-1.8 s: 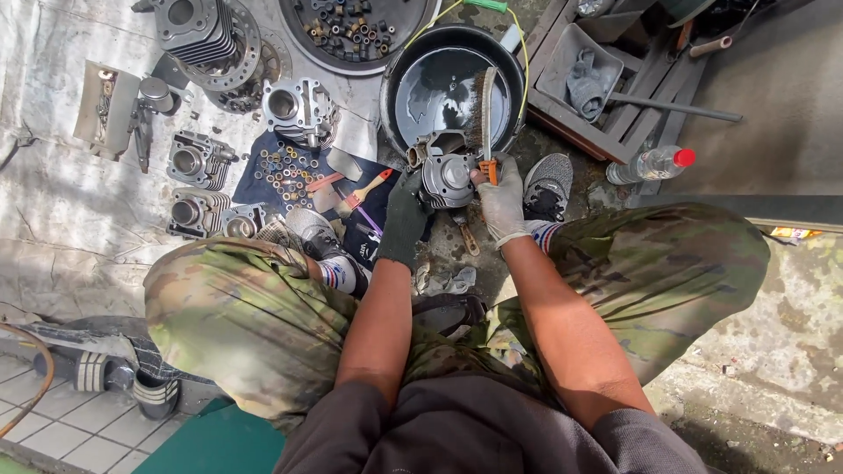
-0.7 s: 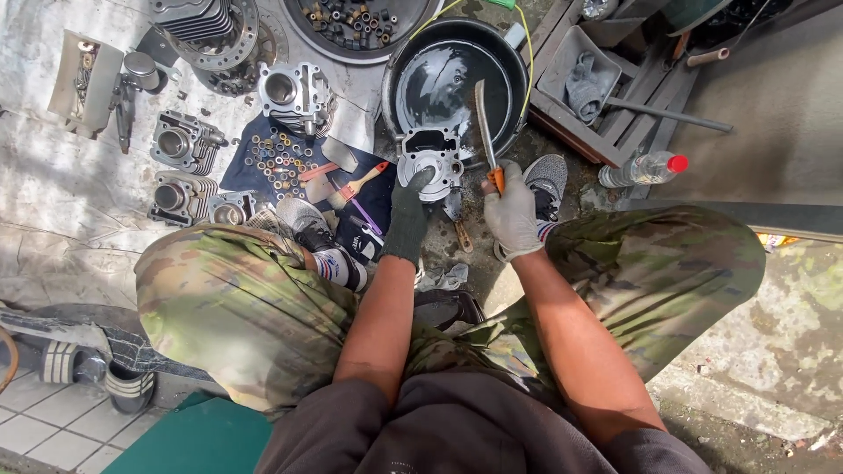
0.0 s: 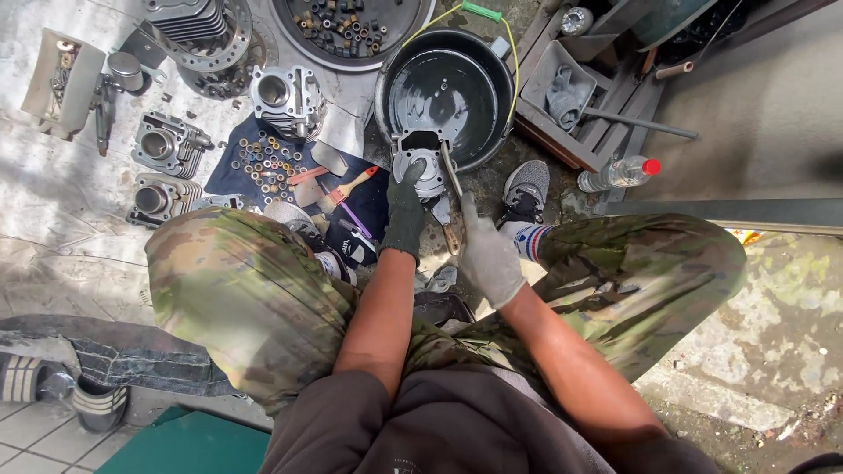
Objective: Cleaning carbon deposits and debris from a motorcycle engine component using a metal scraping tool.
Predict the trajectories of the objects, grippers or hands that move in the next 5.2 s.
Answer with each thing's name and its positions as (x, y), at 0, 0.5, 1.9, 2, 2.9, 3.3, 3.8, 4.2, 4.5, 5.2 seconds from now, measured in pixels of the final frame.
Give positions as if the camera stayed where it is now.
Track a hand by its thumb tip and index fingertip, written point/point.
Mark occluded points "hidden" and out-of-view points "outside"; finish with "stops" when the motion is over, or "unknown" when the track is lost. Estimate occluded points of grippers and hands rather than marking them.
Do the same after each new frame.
silver engine cylinder block: (420, 162) (426, 160) (435, 168) (439, 161) (466, 217) (448, 164) (428, 154) (438, 146) stops
wire brush with orange handle: (456, 184) (484, 170) (489, 160) (492, 155) (522, 142) (542, 144) (498, 158) (483, 159) (480, 161) (474, 176)
left hand: (421, 160)/(403, 155) (425, 159)/(401, 161) (436, 163)/(438, 161) (415, 169)/(422, 153) (472, 202)/(472, 172) (434, 174)/(422, 159) (419, 187)/(420, 189) (423, 168)/(418, 176) (432, 168)/(408, 161) (443, 168)/(429, 169)
right hand: (467, 246)/(465, 199) (489, 212)/(489, 184) (447, 179)/(487, 167) (453, 174)/(491, 163) (505, 207)/(531, 156) (523, 165)/(537, 155) (491, 190)/(502, 171) (483, 200)/(490, 173) (485, 205)/(489, 175) (475, 220)/(479, 187)

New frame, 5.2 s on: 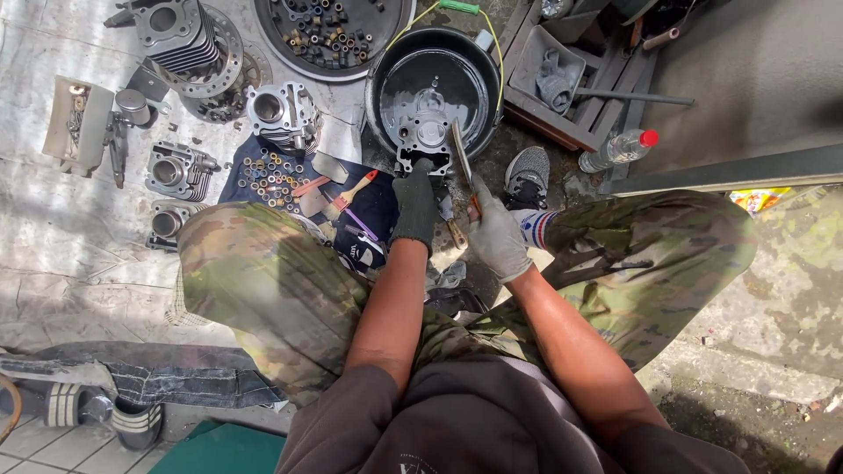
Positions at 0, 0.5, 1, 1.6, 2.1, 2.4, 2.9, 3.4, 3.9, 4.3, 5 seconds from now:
wire brush with orange handle: (464, 167) (472, 159) (469, 160) (462, 159) (468, 154) (468, 129) (473, 148) (465, 133) (473, 139) (469, 117) (484, 134)
left hand: (434, 163)/(421, 167) (433, 162)/(419, 175) (435, 167)/(435, 182) (426, 162)/(408, 173) (429, 167)/(415, 177) (431, 161)/(417, 172) (430, 166)/(413, 180) (428, 166)/(412, 178) (432, 163)/(419, 173) (432, 160)/(419, 167) (433, 169)/(416, 177)
right hand: (470, 210)/(470, 177) (480, 202)/(477, 169) (478, 199)/(473, 168) (473, 204)/(468, 174) (479, 208)/(476, 171) (473, 175)/(470, 142) (482, 185)/(483, 160) (475, 167)/(472, 142) (473, 182)/(470, 154) (479, 167)/(482, 129) (494, 179)/(492, 147)

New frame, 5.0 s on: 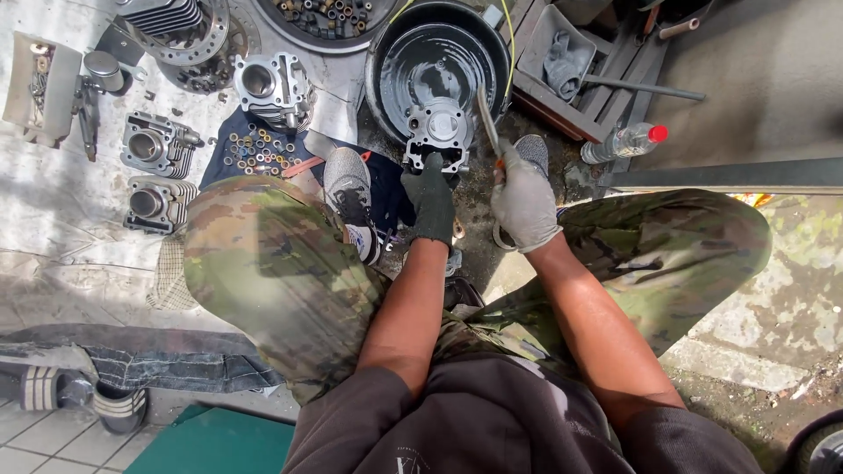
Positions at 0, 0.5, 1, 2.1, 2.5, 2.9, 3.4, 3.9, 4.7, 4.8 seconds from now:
silver engine cylinder block: (436, 136) (429, 132) (430, 131) (423, 128) stops
wire brush with orange handle: (490, 130) (464, 127) (467, 132) (489, 104) (462, 118) (460, 121) (463, 132) (469, 101) (484, 139) (484, 141)
right hand: (498, 178)/(498, 144) (472, 196)/(471, 151) (479, 202)/(477, 157) (508, 134)/(502, 115) (477, 169)/(468, 141) (479, 180)/(472, 150) (481, 190)/(473, 156) (484, 136)/(477, 114) (502, 170)/(495, 156) (505, 178)/(498, 163)

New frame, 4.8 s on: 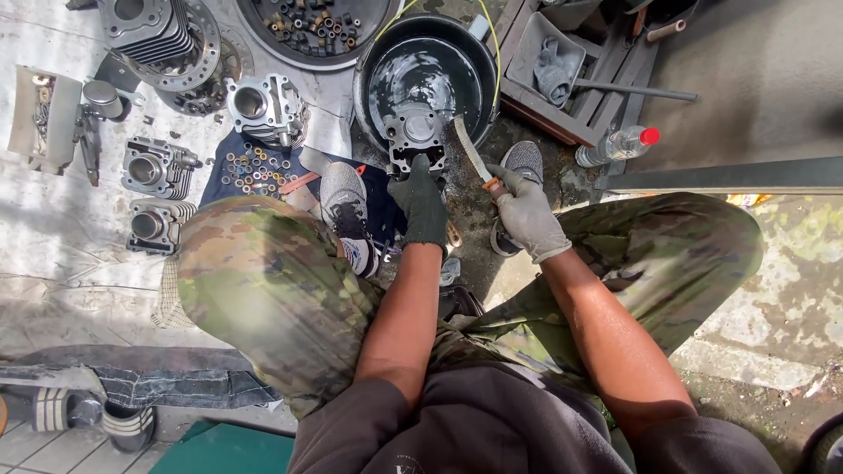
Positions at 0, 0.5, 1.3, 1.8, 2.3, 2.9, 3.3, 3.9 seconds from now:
right hand: (496, 190)/(489, 175) (488, 180)/(480, 162) (496, 200)/(490, 185) (477, 177)/(471, 156) (485, 200)/(476, 182) (487, 204)/(482, 186) (481, 195)/(473, 174) (491, 203)/(484, 187)

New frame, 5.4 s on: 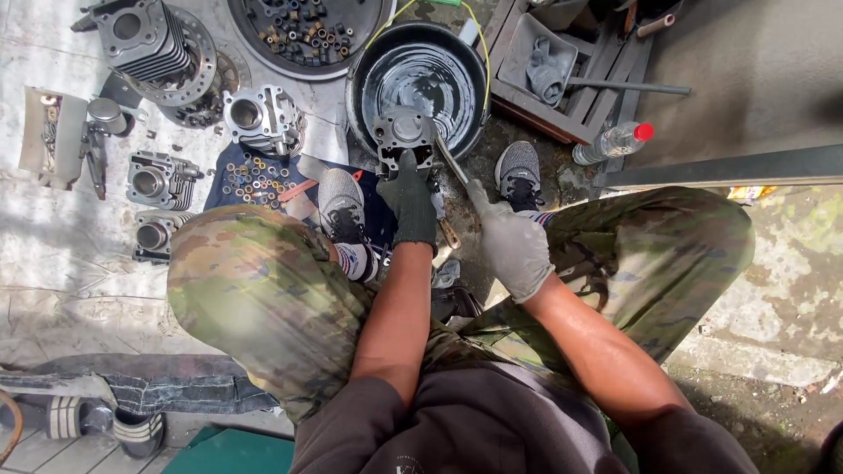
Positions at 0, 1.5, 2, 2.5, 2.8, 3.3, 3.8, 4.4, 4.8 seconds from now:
wire brush with orange handle: (454, 166) (451, 120) (442, 148) (447, 125) (444, 158) (443, 126) (447, 159) (466, 153) (468, 153)
right hand: (489, 231)/(475, 190) (470, 187)/(464, 144) (461, 210)/(457, 190) (463, 180)/(455, 144) (462, 210)/(466, 206) (465, 177)/(452, 142) (463, 222)/(463, 213) (486, 175)/(482, 162) (483, 185)/(477, 170)

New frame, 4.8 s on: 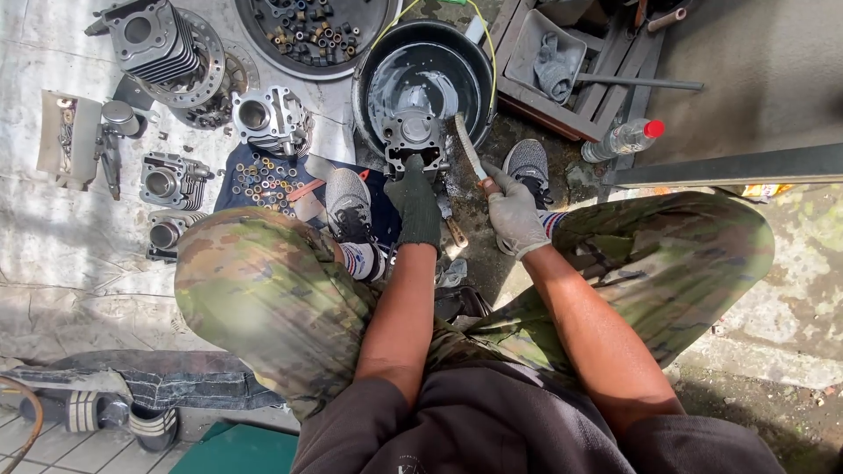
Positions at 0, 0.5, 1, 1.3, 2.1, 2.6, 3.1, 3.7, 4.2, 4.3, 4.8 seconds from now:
wire brush with orange handle: (472, 153) (473, 163) (464, 135) (467, 142) (469, 107) (468, 139) (460, 138) (455, 128) (482, 101) (486, 110) (450, 160)
right hand: (487, 185)/(481, 170) (487, 197)/(481, 180) (472, 164)/(466, 146) (473, 171)/(467, 153) (487, 130)/(481, 117) (485, 174)/(478, 152) (468, 182)/(460, 157) (468, 159)/(461, 139) (496, 136)/(490, 115) (503, 146)/(496, 124) (467, 215)/(459, 194)

